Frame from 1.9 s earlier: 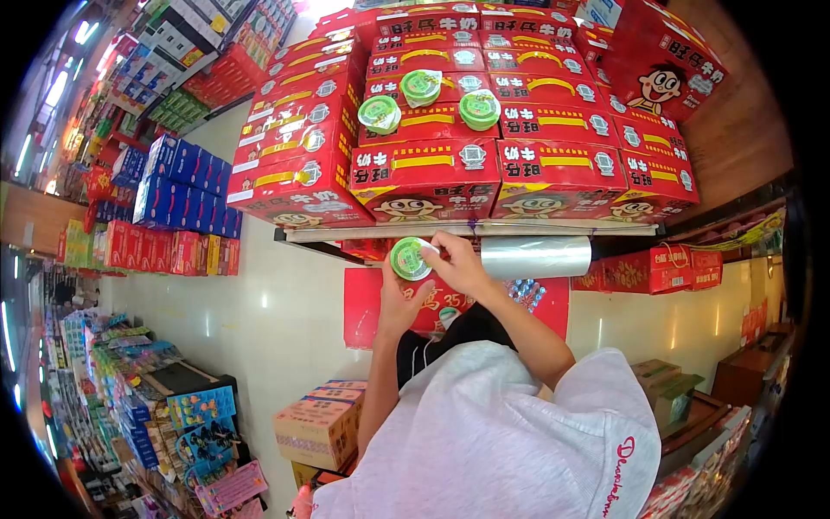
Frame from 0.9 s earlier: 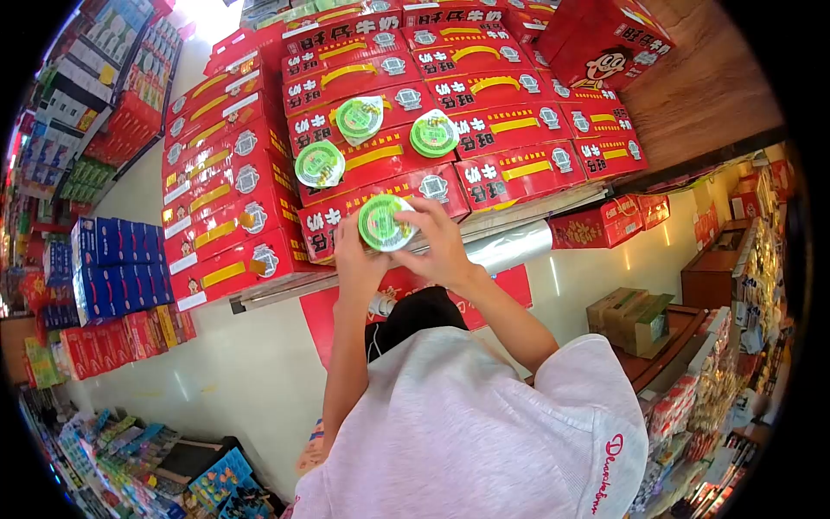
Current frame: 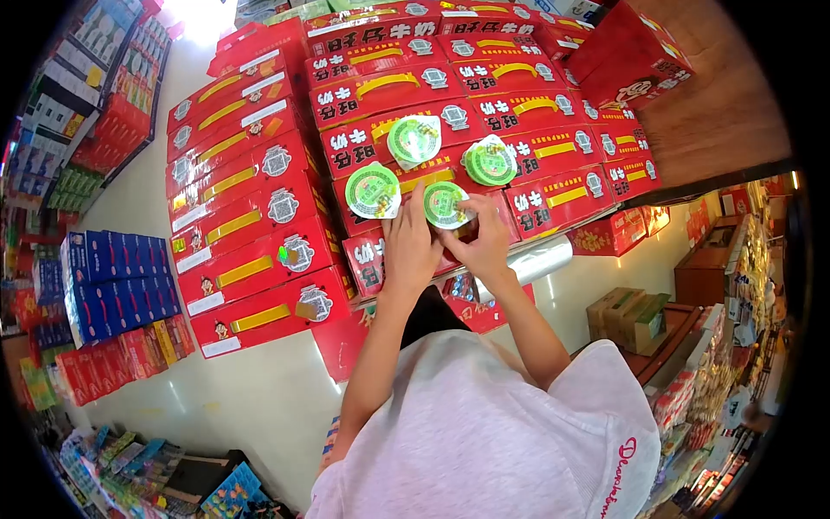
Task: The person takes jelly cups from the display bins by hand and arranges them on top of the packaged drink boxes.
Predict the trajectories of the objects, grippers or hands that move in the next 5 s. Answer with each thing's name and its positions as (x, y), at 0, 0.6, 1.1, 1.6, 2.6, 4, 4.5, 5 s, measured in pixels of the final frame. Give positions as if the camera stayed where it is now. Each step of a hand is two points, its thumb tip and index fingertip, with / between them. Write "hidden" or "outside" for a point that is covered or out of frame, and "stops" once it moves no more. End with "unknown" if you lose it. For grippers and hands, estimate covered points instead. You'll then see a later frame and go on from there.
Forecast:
left hand: (441, 231)/(419, 184) (437, 233)/(427, 186) (435, 233)/(431, 195) (434, 234)/(431, 197) (434, 232)/(431, 197) (438, 226)/(432, 200) (433, 284)/(414, 246) (425, 278)/(413, 241)
right hand: (441, 228)/(463, 202) (442, 227)/(469, 197) (440, 227)/(456, 207) (446, 229)/(448, 214) (445, 232)/(461, 203) (454, 223)/(478, 201) (446, 222)/(458, 195) (456, 275)/(460, 223)

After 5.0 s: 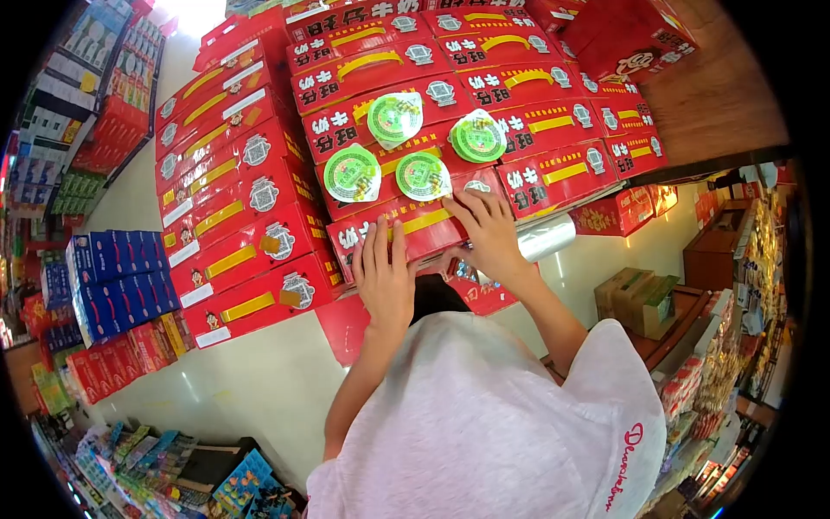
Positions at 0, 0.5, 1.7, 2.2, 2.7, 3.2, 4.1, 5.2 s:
left hand: (413, 262)/(398, 223) (409, 265)/(385, 229) (460, 357)/(426, 347) (464, 386)/(440, 378) (444, 442)/(427, 440) (469, 502)/(462, 504) (485, 500)/(480, 502) (461, 514)/(459, 504)
right hand: (446, 258)/(447, 203) (450, 247)/(459, 199) (461, 277)/(467, 237) (472, 276)/(477, 244) (459, 408)/(439, 401) (485, 475)/(466, 477) (473, 506)/(473, 507) (465, 505)/(458, 503)

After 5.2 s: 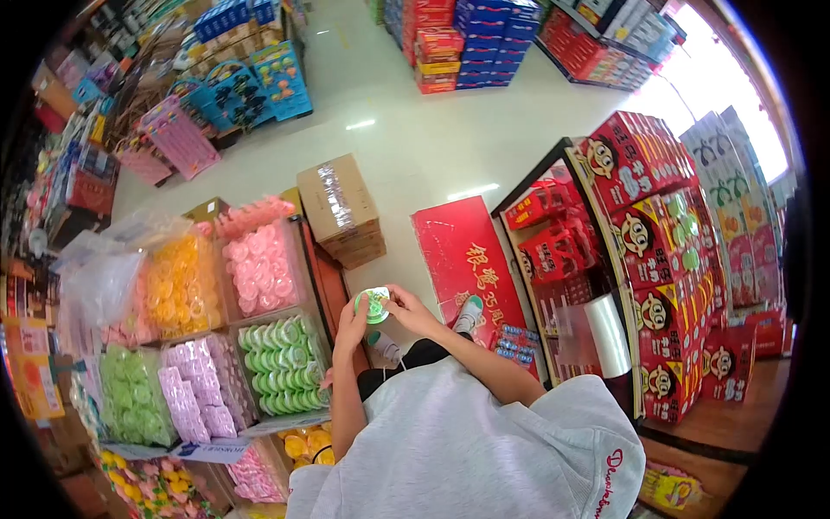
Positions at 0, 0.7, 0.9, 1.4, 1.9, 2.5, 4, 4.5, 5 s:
green jelly cup: (372, 306) (457, 283) (469, 284) (482, 278) (488, 274) (496, 283) (501, 282) stops
left hand: (365, 295)/(374, 297) (442, 270)/(448, 274) (456, 274)/(459, 272) (477, 288)/(472, 256) (482, 286)/(477, 255) (489, 294)/(483, 262) (495, 293)/(492, 262) stops
right hand: (382, 302)/(380, 294) (451, 301)/(470, 262) (463, 301)/(484, 264) (471, 298)/(484, 268) (481, 294)/(488, 265) (488, 305)/(497, 273) (496, 303)/(504, 274) (498, 304)/(507, 275) (504, 311)/(517, 277)

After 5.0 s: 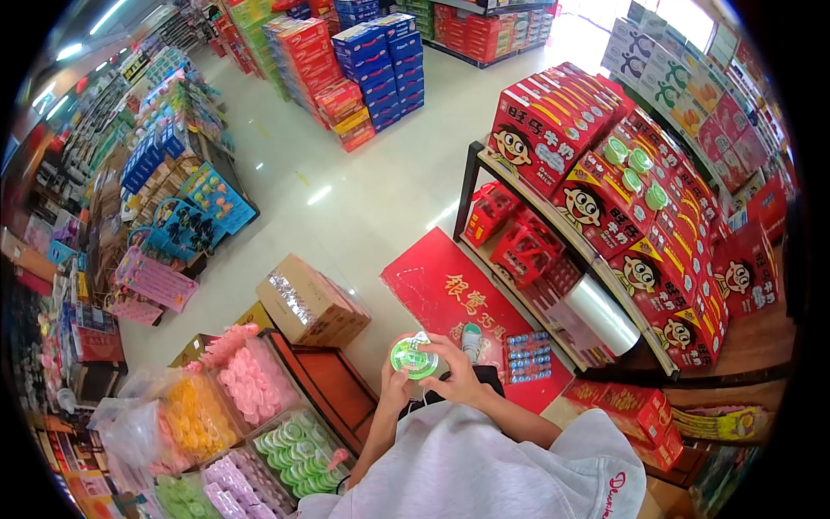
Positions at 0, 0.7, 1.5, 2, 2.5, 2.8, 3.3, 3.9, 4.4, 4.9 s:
green jelly cup: (414, 357) (452, 339) (482, 296) (532, 260) (602, 233) (638, 191) (634, 175) stops
left hand: (403, 368)/(408, 335) (440, 349)/(445, 319) (484, 310)/(474, 283) (531, 272)/(525, 248) (594, 224)/(598, 220) (638, 180)/(639, 171) (629, 180)/(625, 162) (624, 180)/(624, 167) (530, 224)/(530, 217) (495, 249)/(493, 239)
right hand: (416, 385)/(421, 347) (452, 358)/(456, 332) (490, 307)/(487, 292) (545, 264)/(539, 255) (599, 239)/(612, 227) (630, 198)/(647, 185) (629, 185)/(639, 172) (630, 180)/(645, 170) (574, 225)/(574, 219) (505, 263)/(494, 249)

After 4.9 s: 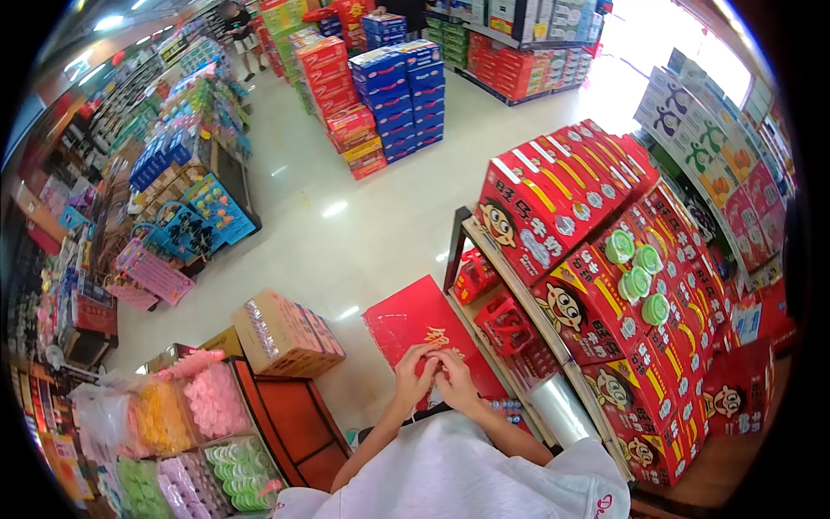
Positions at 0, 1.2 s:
left hand: (431, 357)/(432, 344) (303, 409)/(299, 398)
right hand: (441, 371)/(431, 357) (314, 425)/(306, 406)

